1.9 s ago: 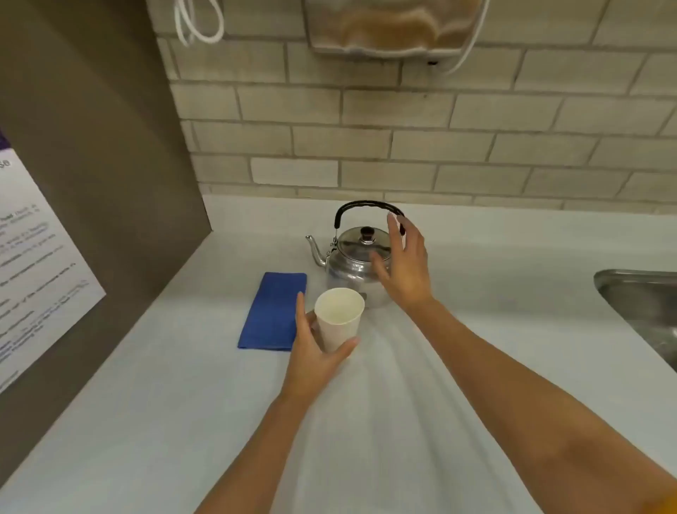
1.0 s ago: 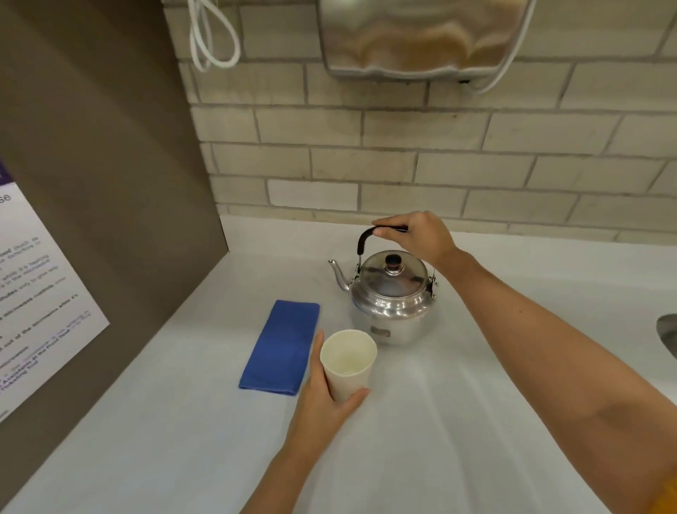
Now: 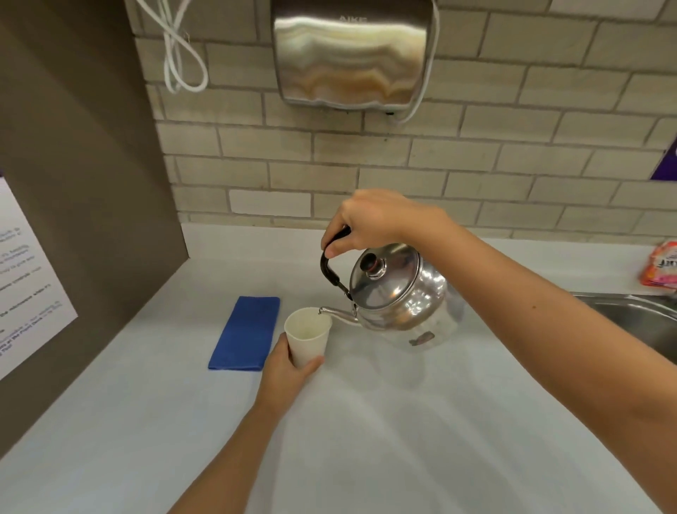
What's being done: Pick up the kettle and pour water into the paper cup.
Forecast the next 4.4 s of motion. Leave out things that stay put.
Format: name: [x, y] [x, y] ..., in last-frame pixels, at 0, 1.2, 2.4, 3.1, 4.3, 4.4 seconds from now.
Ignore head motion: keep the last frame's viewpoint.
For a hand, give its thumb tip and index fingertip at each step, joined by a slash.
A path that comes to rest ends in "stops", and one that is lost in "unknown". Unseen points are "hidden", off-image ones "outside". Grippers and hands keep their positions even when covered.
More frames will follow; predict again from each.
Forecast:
right hand: [323, 250]/[322, 246] [320, 257]/[319, 251] [319, 255]/[318, 249] [317, 255]/[315, 248] [327, 252]/[324, 246] [339, 247]/[335, 242]

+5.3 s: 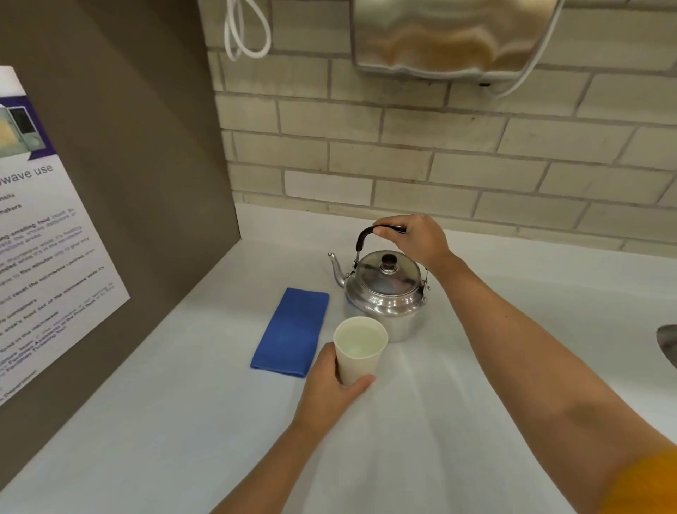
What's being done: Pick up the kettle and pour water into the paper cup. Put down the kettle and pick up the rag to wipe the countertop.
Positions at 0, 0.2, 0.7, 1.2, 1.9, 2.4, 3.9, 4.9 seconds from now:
folded blue rag: [291, 332] [291, 332] [291, 332] [297, 331] [302, 428] [360, 497] [496, 407] [438, 422]
left hand: [376, 377]/[353, 342] [376, 379]/[354, 344] [365, 385]/[349, 344] [313, 311]/[316, 295] [319, 404]/[307, 366] [381, 463]/[358, 414] [521, 388]/[509, 355] [464, 403]/[453, 365]
right hand: [373, 228]/[372, 228] [376, 230]/[375, 228] [409, 261]/[414, 232] [425, 377]/[429, 354] [428, 375]/[428, 357] [455, 377]/[449, 356] [548, 365]/[542, 354] [476, 366]/[474, 349]

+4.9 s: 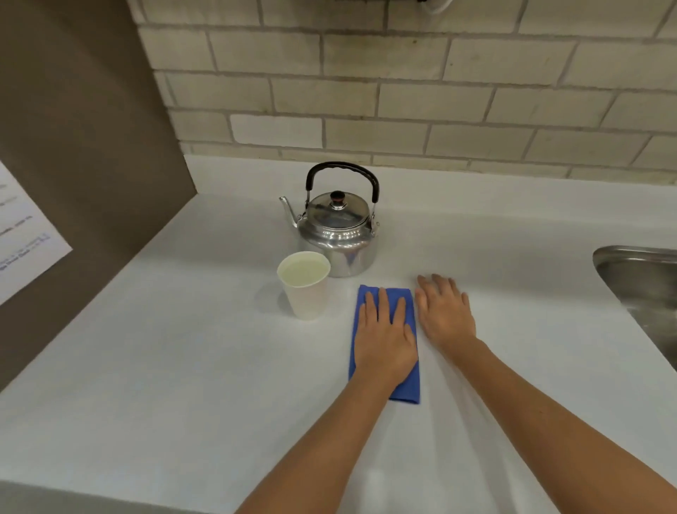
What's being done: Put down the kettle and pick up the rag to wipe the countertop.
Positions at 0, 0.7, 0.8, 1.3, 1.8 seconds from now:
folded blue rag: [385, 342] [216, 319] [221, 327] [207, 281] [243, 283]
left hand: [406, 322]/[398, 291] [232, 297]/[220, 272] [241, 304]/[233, 277] [223, 261]/[220, 241] [262, 265]/[263, 242]
right hand: [420, 291]/[422, 277] [392, 288]/[401, 278] [392, 287]/[402, 278] [394, 274]/[401, 267] [393, 266]/[399, 258]

